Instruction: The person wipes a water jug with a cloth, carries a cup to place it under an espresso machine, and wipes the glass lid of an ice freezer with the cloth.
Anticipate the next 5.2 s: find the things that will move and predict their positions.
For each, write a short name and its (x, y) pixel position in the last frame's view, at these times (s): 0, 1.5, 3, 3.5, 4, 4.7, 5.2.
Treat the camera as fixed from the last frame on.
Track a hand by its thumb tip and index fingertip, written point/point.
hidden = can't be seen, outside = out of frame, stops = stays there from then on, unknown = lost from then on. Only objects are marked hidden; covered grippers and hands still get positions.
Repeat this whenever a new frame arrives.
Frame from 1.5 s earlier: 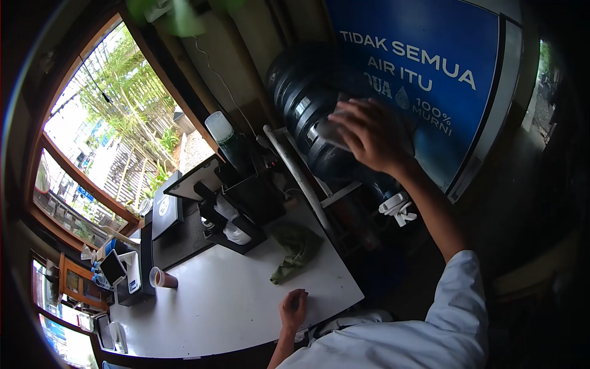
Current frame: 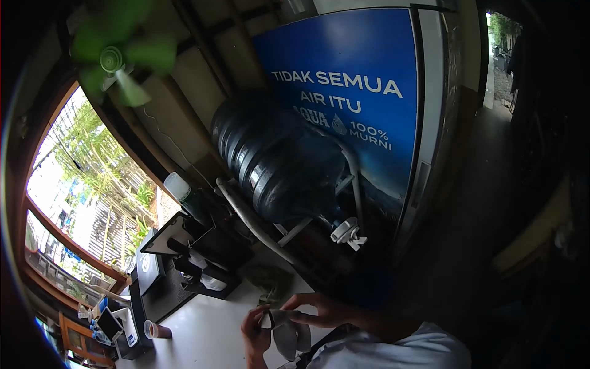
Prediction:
gray cloth with black trim: (289, 334) (289, 208) (297, 173) (293, 186) (296, 176) (290, 175) (289, 194)
left hand: (271, 316)/(264, 306) (260, 206)/(248, 191) (277, 213)/(238, 187) (278, 212)/(239, 187) (278, 214)/(239, 188) (277, 213)/(238, 186) (273, 215)/(247, 192)
right hand: (293, 320)/(279, 307) (267, 185)/(263, 159) (271, 146)/(277, 123) (279, 152)/(288, 131) (274, 138)/(287, 117) (266, 141)/(282, 116) (276, 165)/(278, 139)

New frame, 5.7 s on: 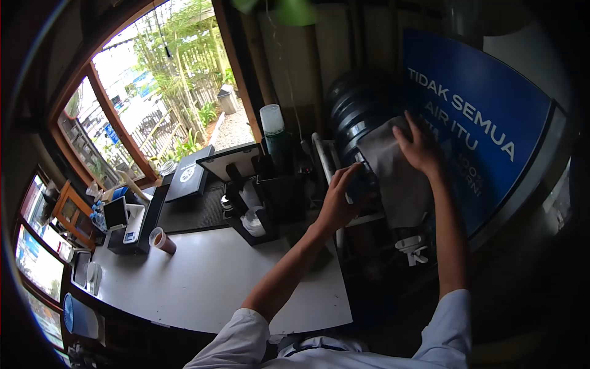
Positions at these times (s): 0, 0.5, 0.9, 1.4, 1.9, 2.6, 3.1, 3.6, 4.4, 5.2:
gray cloth with black trim: (396, 172) (391, 190) (342, 258) (242, 303) (234, 305) (236, 320) (275, 366) outside hidden hidden
plastic cup of brown drink: (162, 241) (162, 241) (162, 241) (162, 241) (161, 240) (168, 246) (209, 296) outside hidden hidden
left hand: (372, 196)/(360, 163) (367, 206)/(361, 175) (330, 271)/(331, 248) (210, 288)/(211, 281) (166, 242)/(141, 227) (171, 250)/(150, 229) (211, 311)/(197, 274) outside unknown
right hand: (396, 130)/(408, 112) (403, 154)/(406, 137) (365, 251)/(354, 236) (255, 289)/(254, 286) (240, 299)/(243, 295) (239, 322)/(242, 321) (283, 367)/(287, 359) outside unknown

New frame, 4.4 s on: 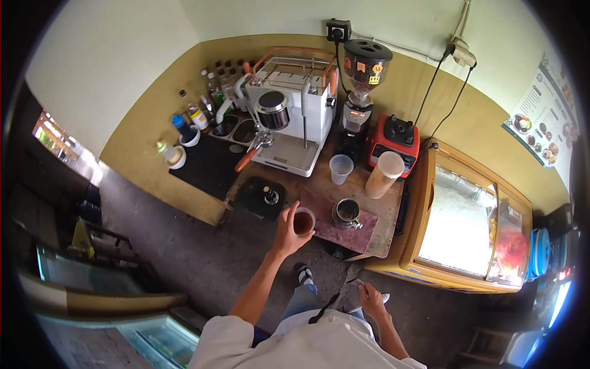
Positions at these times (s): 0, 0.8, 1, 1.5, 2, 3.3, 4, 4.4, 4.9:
gray cloth with black trim: (351, 294) (330, 275) (326, 273) (311, 249) (306, 234) (284, 236) (276, 214) (277, 214) (288, 205)
plastic cup of brown drink: (301, 222) (315, 194) (311, 190) (283, 157) (277, 142) (281, 136) (280, 141) stops
left hand: (313, 232)/(296, 201) (320, 203)/(311, 171) (317, 197)/(304, 165) (295, 159)/(260, 136) (289, 141)/(252, 125) (288, 140)/(256, 118) (276, 221)/(282, 206) (277, 216)/(281, 213) (290, 216)/(296, 209)
right hand: (360, 287)/(363, 290) (341, 270)/(343, 275) (335, 267)/(338, 272) (317, 249)/(319, 249) (310, 232)/(312, 233) (286, 233)/(289, 232) (281, 219)/(282, 215) (313, 301)/(312, 304) (327, 310)/(322, 313)

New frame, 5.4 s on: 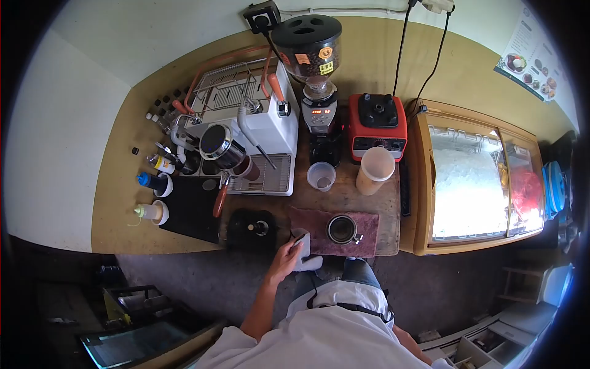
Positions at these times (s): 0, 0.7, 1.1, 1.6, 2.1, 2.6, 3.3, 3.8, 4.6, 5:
gray cloth with black trim: (304, 254) (306, 252) (306, 253) (308, 250) (304, 252) (301, 251) (290, 251) (295, 256) (358, 302) (455, 257)
left hand: (302, 244)/(305, 238) (299, 248)/(302, 251) (298, 246)/(301, 249) (301, 241)/(301, 241) (301, 239)/(294, 238) (292, 242)/(288, 240) (277, 244)/(279, 244) (295, 255)/(299, 250) (344, 296)/(349, 290) (441, 240)/(439, 235)
right hand: (383, 314)/(376, 319) (398, 318)/(390, 324) (403, 309)/(394, 321) (415, 314)/(403, 323) (420, 323)/(402, 332) (397, 336)/(379, 345) (356, 335)/(344, 340) (358, 325)/(362, 319) (369, 314)/(374, 307) (476, 245)/(476, 239)

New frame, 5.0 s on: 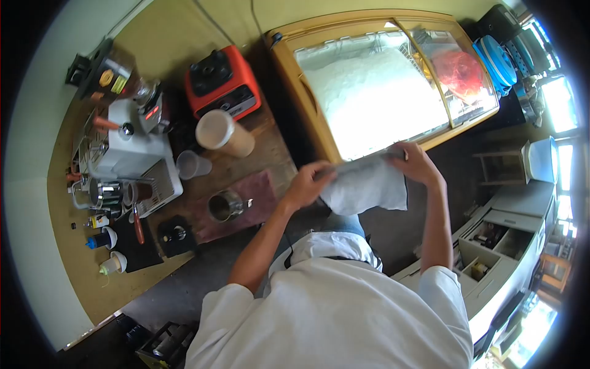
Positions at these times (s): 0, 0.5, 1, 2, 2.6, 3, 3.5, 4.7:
gray cloth with black trim: (365, 184) (399, 101) (388, 121) (407, 107) (370, 113) (369, 96) (364, 53) (379, 113)
left hand: (333, 173)/(331, 166) (326, 190)/(324, 186) (326, 213)/(321, 213) (355, 178)/(351, 181) (395, 120)/(372, 102) (397, 106)/(379, 89) (360, 134)/(345, 122) (383, 105)/(366, 95)
right hand: (390, 160)/(390, 152) (378, 102)/(391, 87) (387, 137)/(385, 121) (395, 115)/(402, 93) (416, 117)/(412, 114) (417, 101)/(416, 91) (362, 63)/(357, 46) (426, 121)/(420, 112)

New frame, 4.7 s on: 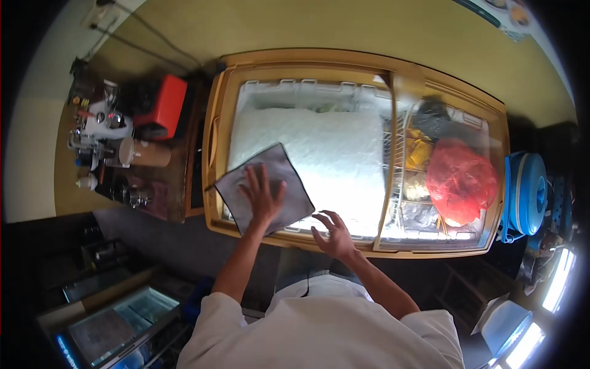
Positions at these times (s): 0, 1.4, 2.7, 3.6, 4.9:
gray cloth with black trim: (265, 190) (296, 178) (269, 112) (294, 165) (404, 214)
left hand: (281, 183)/(261, 165) (320, 191)/(319, 164) (238, 189)/(228, 178) (316, 186)/(300, 156) (401, 225)/(395, 210)
right hand: (314, 230)/(315, 215) (374, 175)/(362, 172) (259, 130)/(267, 94) (322, 216)/(334, 196) (410, 213)/(409, 204)

